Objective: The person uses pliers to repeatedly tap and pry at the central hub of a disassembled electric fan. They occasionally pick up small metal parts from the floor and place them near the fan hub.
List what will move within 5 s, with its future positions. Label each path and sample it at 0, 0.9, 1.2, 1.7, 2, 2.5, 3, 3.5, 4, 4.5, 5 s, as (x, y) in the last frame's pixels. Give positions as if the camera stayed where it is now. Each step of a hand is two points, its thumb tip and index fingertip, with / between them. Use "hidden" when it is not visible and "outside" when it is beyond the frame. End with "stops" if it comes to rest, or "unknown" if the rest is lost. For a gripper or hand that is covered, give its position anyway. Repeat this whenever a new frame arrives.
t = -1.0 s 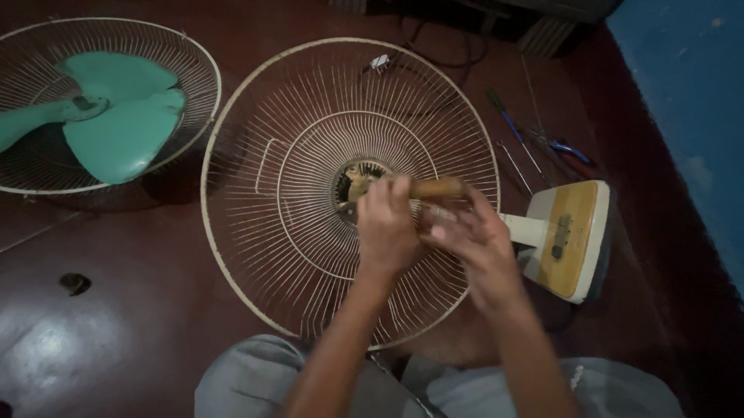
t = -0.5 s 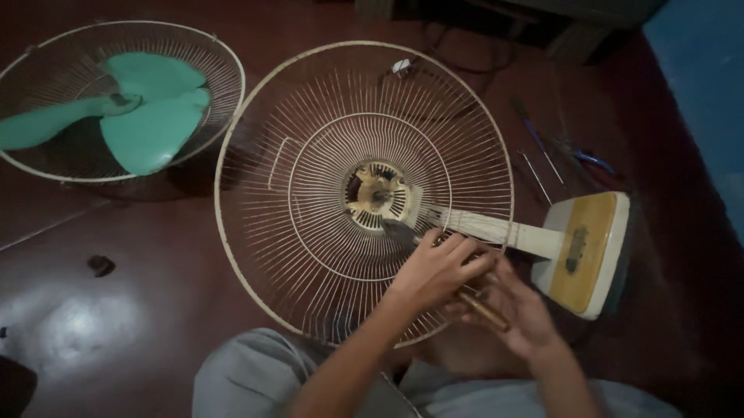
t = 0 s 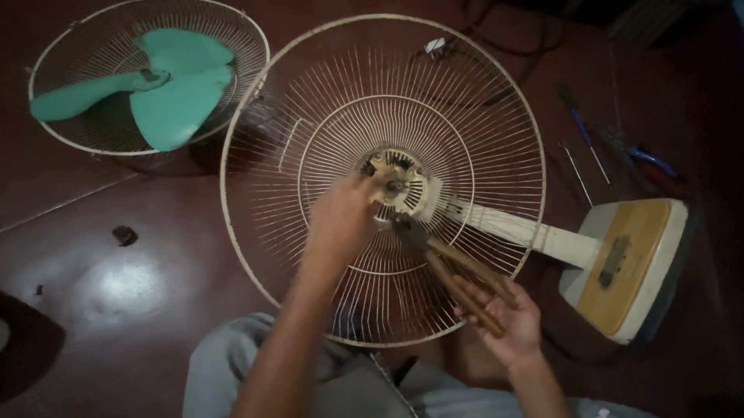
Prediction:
left hand: (376, 210)/(385, 183) (360, 193)/(350, 187) (372, 188)/(350, 190) (362, 196)/(363, 188) (372, 195)/(355, 193) (358, 198)/(363, 188) (360, 200)/(359, 183) (373, 195)/(354, 184) (370, 190)/(352, 184) (361, 187)/(354, 186) (355, 195)/(359, 184)

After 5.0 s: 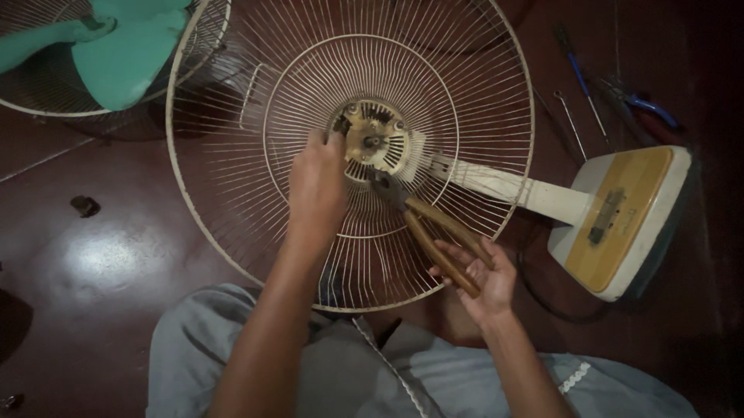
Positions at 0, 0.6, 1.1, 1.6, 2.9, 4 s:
large pliers with tan handles: (428, 226) (426, 227) (426, 227) (426, 227) (424, 227) (247, 208)
left hand: (328, 160)/(333, 147) (331, 157)/(331, 135) (342, 170)/(333, 141) (339, 162)/(327, 146) (346, 147)/(336, 146) (28, 404)/(18, 402)
right hand: (488, 239)/(451, 232) (488, 239)/(451, 231) (486, 239)/(451, 232) (487, 239)/(451, 231) (485, 240)/(449, 234) (332, 228)/(294, 244)

